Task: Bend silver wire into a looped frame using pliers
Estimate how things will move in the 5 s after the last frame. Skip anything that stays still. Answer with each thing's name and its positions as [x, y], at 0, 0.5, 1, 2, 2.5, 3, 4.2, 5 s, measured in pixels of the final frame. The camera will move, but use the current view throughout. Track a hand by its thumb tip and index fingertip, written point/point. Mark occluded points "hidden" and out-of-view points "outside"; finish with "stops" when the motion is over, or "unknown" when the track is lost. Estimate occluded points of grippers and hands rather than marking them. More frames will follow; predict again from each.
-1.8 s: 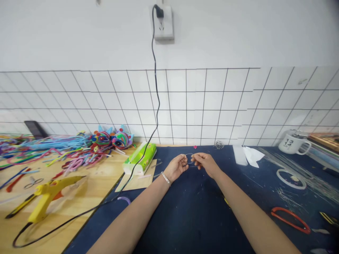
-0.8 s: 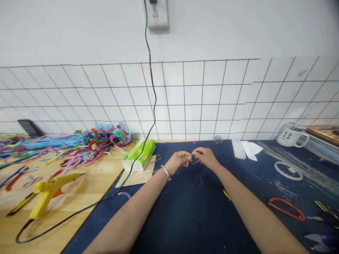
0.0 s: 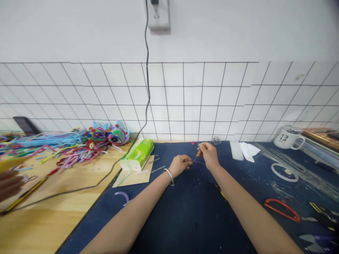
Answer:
thin silver wire: [194, 160] [193, 153] [197, 152] [200, 159] [199, 156] [200, 157] [194, 159] [181, 160]
left hand: [192, 163]/[193, 163] [184, 156]/[187, 157] [187, 161]/[190, 161] [197, 163]/[198, 165] [195, 162]/[196, 164] [196, 165]/[196, 167] [190, 157]/[192, 161] [178, 149]/[178, 150]
right hand: [201, 145]/[199, 147] [201, 147]/[202, 150] [208, 140]/[208, 145] [205, 148]/[202, 148] [206, 145]/[204, 145] [209, 144]/[208, 144] [195, 157]/[194, 159] [185, 166]/[185, 168]

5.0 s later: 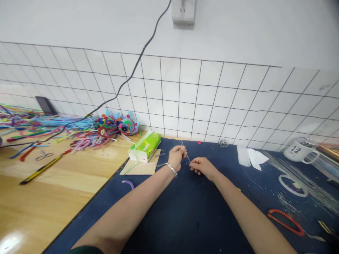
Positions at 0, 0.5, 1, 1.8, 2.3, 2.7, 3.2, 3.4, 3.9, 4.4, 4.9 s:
thin silver wire: [188, 158] [187, 158] [187, 160] [189, 159] [189, 157] [189, 157] [193, 152] [193, 150] [194, 149] [198, 155] [197, 155]
right hand: [191, 165]/[191, 167] [191, 164]/[191, 165] [190, 166]/[191, 167] [192, 163]/[191, 165] [193, 161]/[192, 163] [195, 159]/[194, 160] [206, 151]/[206, 153] [207, 151]/[207, 152] [212, 149]/[211, 150] [203, 153]/[202, 154] [202, 154]/[200, 155]

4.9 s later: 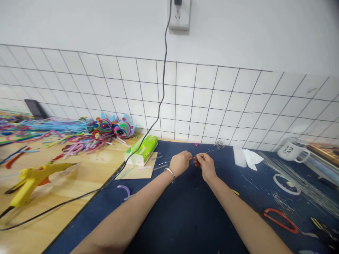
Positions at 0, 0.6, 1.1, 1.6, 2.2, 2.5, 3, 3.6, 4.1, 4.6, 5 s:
thin silver wire: [194, 157] [197, 157] [198, 157] [203, 161] [207, 167] [206, 166] [203, 165] [197, 154] [195, 154] stops
left hand: [192, 158]/[193, 159] [192, 159]/[193, 161] [191, 158]/[192, 160] [189, 161]/[190, 163] [189, 165]/[188, 165] [188, 165]/[188, 164] [188, 162]/[187, 162] [191, 156]/[193, 158] [189, 155]/[193, 158] [190, 154]/[193, 158] [177, 147]/[186, 151]
right hand: [199, 156]/[197, 157] [206, 152]/[205, 153] [212, 148]/[212, 150] [225, 156]/[225, 156] unknown

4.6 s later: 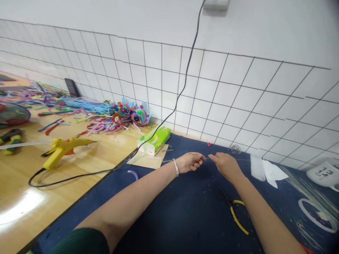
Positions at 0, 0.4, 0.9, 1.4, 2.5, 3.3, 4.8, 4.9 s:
thin silver wire: [207, 158] [206, 155] [202, 158] [205, 158] [203, 154] [214, 170] stops
left hand: [203, 155]/[205, 159] [190, 144]/[199, 150] [184, 141]/[194, 146] [193, 145]/[200, 152] [191, 155]/[198, 156] [189, 162]/[194, 166] [193, 168]/[198, 173] [194, 169]/[198, 175]
right hand: [216, 160]/[210, 156] [216, 160]/[211, 154] [214, 163]/[208, 157] [215, 162]/[209, 156] [215, 161]/[209, 154] [240, 182]/[235, 179] [227, 175]/[225, 176] [228, 176]/[226, 177]

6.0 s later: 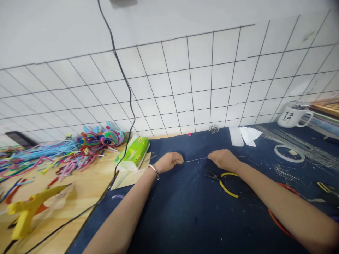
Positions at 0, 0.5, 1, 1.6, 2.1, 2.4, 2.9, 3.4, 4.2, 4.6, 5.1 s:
thin silver wire: [195, 159] [195, 159] [195, 157] [188, 157] [186, 156] [184, 157] stops
left hand: [182, 162]/[183, 164] [181, 162]/[181, 165] [179, 158]/[181, 159] [183, 159]/[183, 159] [181, 159]/[182, 159] [179, 154]/[181, 157] [176, 158]/[178, 158] stops
right hand: [212, 159]/[211, 160] [212, 159]/[211, 160] [211, 159]/[210, 159] [192, 159]/[193, 157] [188, 157]/[190, 158] stops

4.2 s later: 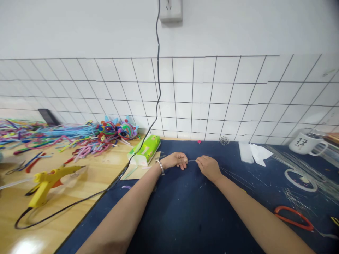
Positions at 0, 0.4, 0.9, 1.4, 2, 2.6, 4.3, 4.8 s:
thin silver wire: [192, 160] [192, 161] [192, 161] [193, 161] [194, 160] [194, 162] [197, 154] [196, 150]
right hand: [198, 160]/[198, 162] [199, 161]/[198, 162] [198, 161]/[198, 163] [198, 161]/[199, 163] [199, 161]/[200, 163] [198, 162]/[199, 166] [217, 156]/[217, 157] [215, 158]/[217, 158]

